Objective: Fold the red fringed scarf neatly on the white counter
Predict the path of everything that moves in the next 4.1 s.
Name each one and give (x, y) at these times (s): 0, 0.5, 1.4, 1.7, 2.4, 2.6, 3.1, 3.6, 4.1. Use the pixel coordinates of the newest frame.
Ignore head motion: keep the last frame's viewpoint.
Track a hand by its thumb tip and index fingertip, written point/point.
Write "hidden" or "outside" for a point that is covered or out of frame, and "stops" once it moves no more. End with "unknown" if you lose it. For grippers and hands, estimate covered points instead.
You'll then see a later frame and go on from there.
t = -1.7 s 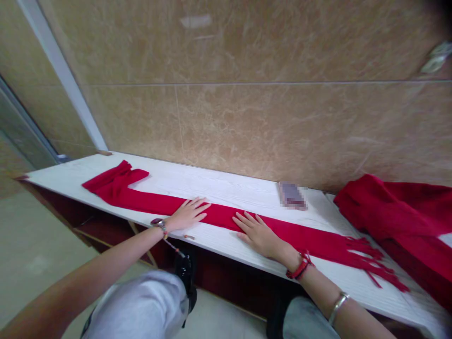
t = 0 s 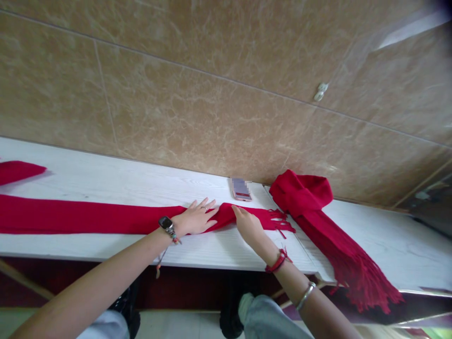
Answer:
red fringed scarf: (134, 219) (132, 210) (140, 214) (133, 216) (151, 215) (152, 213) (179, 215) (153, 216) (147, 209)
left hand: (216, 221)/(221, 209) (234, 204)/(230, 173) (229, 199)/(238, 181) (221, 192)/(238, 178) (234, 215)/(247, 211) (221, 220)/(236, 213) (169, 220)/(176, 196) (112, 226)/(149, 211) (110, 208)/(132, 202)
right hand: (241, 217)/(231, 207) (250, 187)/(256, 164) (270, 183)/(268, 164) (270, 190)/(267, 176) (264, 214)/(262, 200) (268, 217)/(264, 206) (219, 227)/(216, 212) (171, 221)/(164, 221) (170, 212)/(168, 213)

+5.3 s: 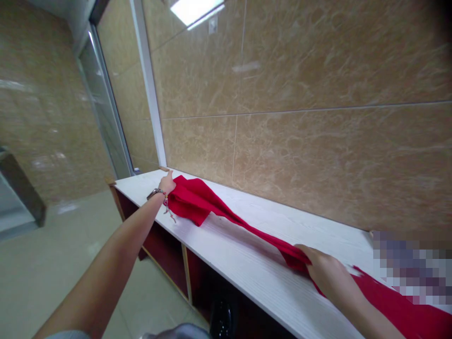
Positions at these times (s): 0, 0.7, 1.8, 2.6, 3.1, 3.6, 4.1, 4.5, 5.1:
red fringed scarf: (258, 234) (268, 249) (281, 233) (283, 248) (299, 251) (299, 247) (297, 249) (302, 251) (305, 253)
left hand: (181, 183)/(179, 173) (202, 210)/(208, 210) (264, 235)/(274, 222) outside outside (428, 299)/outside (418, 334)/outside outside outside
right hand: (314, 262)/(291, 249) (311, 264)/(290, 250) (323, 255)/(311, 247) outside outside outside outside outside outside

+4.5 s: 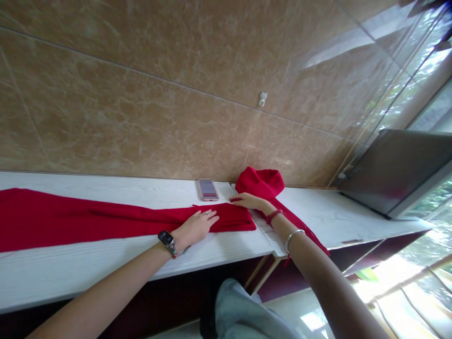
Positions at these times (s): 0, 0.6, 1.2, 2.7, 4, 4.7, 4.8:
red fringed scarf: (134, 221) (138, 222) (140, 224) (138, 228) (126, 235) stops
left hand: (207, 225)/(219, 221) (207, 226)/(219, 221) (208, 230)/(224, 226) (213, 234)/(229, 229) (79, 223)/(111, 207) outside/(35, 253) outside/(36, 252)
right hand: (235, 203)/(230, 203) (236, 206)/(233, 204) (248, 211)/(241, 202) (260, 224)/(247, 216) (152, 231)/(142, 231) (147, 247)/(132, 248) (149, 249)/(132, 249)

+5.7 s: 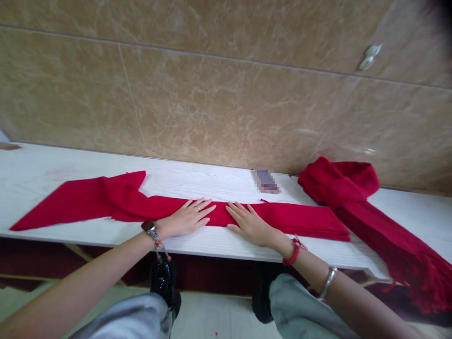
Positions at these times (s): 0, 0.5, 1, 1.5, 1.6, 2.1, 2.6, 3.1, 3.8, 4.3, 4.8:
red fringed scarf: (215, 213) (208, 215) (189, 212) (184, 211) (184, 211) (189, 211) (205, 213) (224, 214) (207, 210) (223, 169) (245, 199)
left hand: (210, 220)/(217, 207) (138, 189)/(148, 182) (68, 193)/(73, 188) (14, 188)/(35, 176) (18, 196)/(47, 180) (20, 214)/(40, 213) (139, 205)/(146, 199) (174, 204)/(169, 205) (178, 200)/(173, 201) (230, 157)/(227, 159) unknown
right hand: (227, 227)/(225, 208) (216, 231)/(214, 213) (145, 227)/(143, 213) (147, 226)/(144, 213) (147, 226)/(142, 214) (147, 227)/(143, 215) (173, 219)/(164, 214) (184, 219)/(178, 215) (187, 209)/(185, 209) (249, 171)/(234, 162) (335, 215)/(315, 201)

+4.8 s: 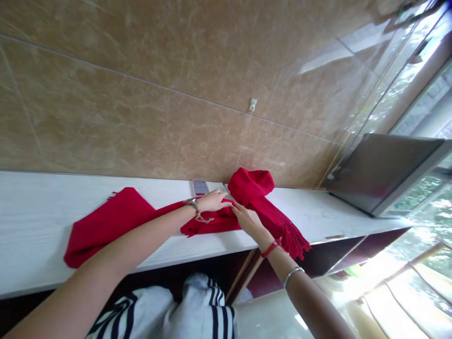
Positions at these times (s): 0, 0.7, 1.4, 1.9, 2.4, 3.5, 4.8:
red fringed scarf: (173, 211) (195, 218) (196, 220) (194, 221) (186, 216) (197, 221) (191, 226)
right hand: (241, 213)/(231, 204) (246, 213)/(236, 203) (252, 212)/(238, 203) (248, 211)/(239, 205) (252, 214)/(239, 207) (244, 204)/(238, 203) (222, 215)/(217, 208)

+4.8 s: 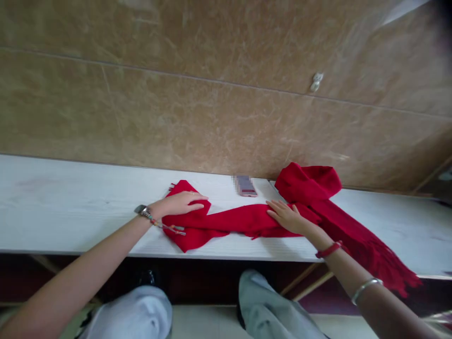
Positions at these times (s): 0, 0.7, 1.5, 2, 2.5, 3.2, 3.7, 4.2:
red fringed scarf: (233, 220) (227, 213) (231, 217) (219, 222) (216, 221) (206, 219) (202, 222) (208, 226)
left hand: (202, 211)/(209, 204) (145, 184)/(146, 185) (107, 217)/(106, 214) (107, 186)/(101, 184) (70, 195)/(71, 197) (115, 230)/(144, 220) (109, 235)/(122, 234) (129, 225)/(141, 217)
right hand: (264, 212)/(258, 204) (203, 226)/(193, 220) (204, 222)/(199, 222) (207, 212)/(206, 208) (220, 211)/(215, 214) (224, 215)/(215, 215) (216, 235)/(208, 223) (195, 215)/(193, 214)

